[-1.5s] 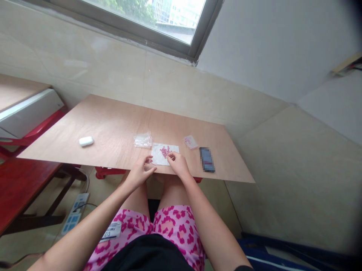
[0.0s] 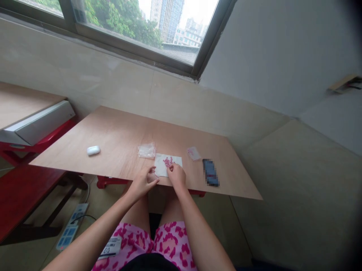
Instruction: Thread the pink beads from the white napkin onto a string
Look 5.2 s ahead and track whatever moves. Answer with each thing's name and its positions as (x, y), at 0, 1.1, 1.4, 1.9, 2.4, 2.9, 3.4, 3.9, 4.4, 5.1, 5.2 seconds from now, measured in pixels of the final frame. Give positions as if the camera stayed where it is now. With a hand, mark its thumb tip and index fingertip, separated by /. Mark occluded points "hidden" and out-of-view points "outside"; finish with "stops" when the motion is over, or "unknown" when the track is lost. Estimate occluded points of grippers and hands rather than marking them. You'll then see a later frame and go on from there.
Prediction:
small clear zip bag: (151, 176) (144, 173) (145, 175) (146, 178) (144, 181) (146, 181) (146, 177) stops
left hand: (157, 179)/(156, 168) (144, 162)/(153, 163) (150, 165)/(156, 165) (157, 178)/(158, 174) (152, 169)/(152, 166) (152, 169)/(153, 166) (157, 173)/(154, 169) stops
right hand: (169, 168)/(169, 169) (176, 163)/(174, 163) (167, 155)/(165, 158) (150, 173)/(149, 176) (170, 167)/(169, 167) (170, 167)/(170, 167) (168, 164)/(167, 165) (166, 163)/(165, 164) (171, 168)/(170, 166) stops

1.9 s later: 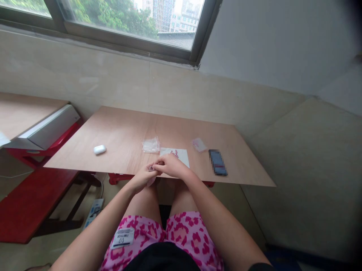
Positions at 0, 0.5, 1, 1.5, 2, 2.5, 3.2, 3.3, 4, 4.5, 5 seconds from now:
left hand: (162, 171)/(163, 168) (156, 163)/(157, 160) (156, 163)/(157, 160) (161, 167)/(159, 164) (161, 168)/(161, 165) (161, 168)/(160, 164) (160, 168)/(159, 164) (160, 168)/(159, 165) (162, 172)/(161, 168) stops
right hand: (154, 167)/(154, 171) (175, 161)/(175, 160) (175, 161)/(175, 161) (173, 157)/(172, 158) (170, 157)/(169, 158) (176, 161)/(176, 160) (177, 160)/(176, 159) (177, 159)/(176, 159) (166, 160)/(165, 160) (180, 159)/(179, 159) (179, 157)/(179, 158)

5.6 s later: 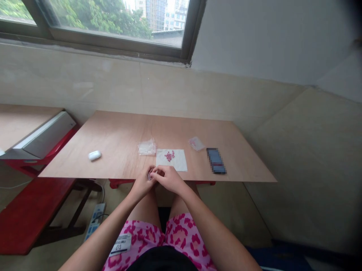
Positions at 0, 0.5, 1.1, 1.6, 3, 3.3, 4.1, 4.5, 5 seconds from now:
small clear zip bag: (151, 175) (163, 181) (168, 188) (166, 191) (167, 183) (168, 188) (190, 155) (198, 144) (198, 144)
left hand: (157, 176)/(158, 171) (170, 183)/(169, 170) (172, 186)/(171, 186) (171, 188)/(171, 191) (162, 180)/(162, 183) (170, 185)/(170, 189) (165, 181)/(167, 181) (155, 156)/(151, 163) (154, 148)/(153, 140)
right hand: (152, 175)/(151, 177) (172, 178)/(169, 179) (177, 185)/(173, 181) (175, 188)/(172, 186) (178, 182)/(176, 180) (172, 192)/(173, 191) unknown

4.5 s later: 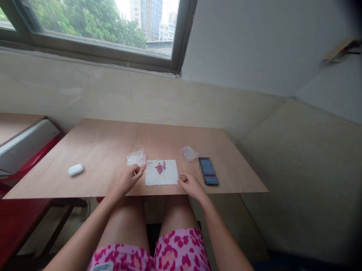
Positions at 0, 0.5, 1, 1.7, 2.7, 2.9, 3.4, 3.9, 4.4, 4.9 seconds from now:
small clear zip bag: hidden (139, 155) (147, 161) (152, 204) (154, 202) (152, 200) (151, 203) (147, 200) (143, 195) (141, 193)
left hand: (143, 170)/(138, 177) (143, 159)/(143, 151) (152, 161)/(153, 157) (157, 209)/(157, 198) (149, 209)/(155, 194) (142, 206)/(148, 189) (155, 208)/(156, 190) (153, 205)/(152, 193) (150, 198)/(147, 187) (149, 196)/(145, 184)
right hand: (179, 180)/(179, 176) (181, 181)/(179, 177) (181, 179)/(178, 178) (155, 208)/(154, 212) (159, 205)/(154, 207) (163, 200)/(158, 199) (157, 205)/(150, 202) (165, 185)/(160, 184) (167, 172)/(165, 169) (164, 171)/(163, 171)

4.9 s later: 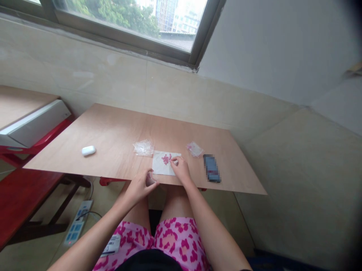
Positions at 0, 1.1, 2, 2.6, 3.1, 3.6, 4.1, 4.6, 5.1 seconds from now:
small clear zip bag: (150, 179) (151, 179) (151, 179) (151, 179) (151, 179) (152, 178) (153, 179) (163, 169) (161, 169)
right hand: (172, 162)/(170, 162) (171, 162)/(170, 162) (167, 168)/(165, 165) (168, 165)/(166, 165) (167, 167)/(165, 168) (165, 165)/(164, 166) (157, 178)/(156, 180) (171, 167)/(170, 170) (167, 170)/(165, 171)

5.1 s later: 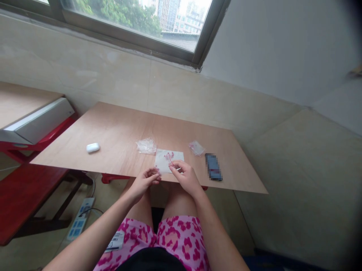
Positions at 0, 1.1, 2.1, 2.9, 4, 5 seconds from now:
small clear zip bag: (164, 166) (165, 165) (156, 166) stops
left hand: (160, 174)/(158, 172) (157, 171)/(157, 171) (152, 170)/(151, 169) stops
right hand: (171, 167)/(168, 168) (176, 161)/(175, 157) (170, 161)/(170, 161) (171, 161)/(170, 161) (169, 160)/(169, 162) (174, 159)/(172, 158)

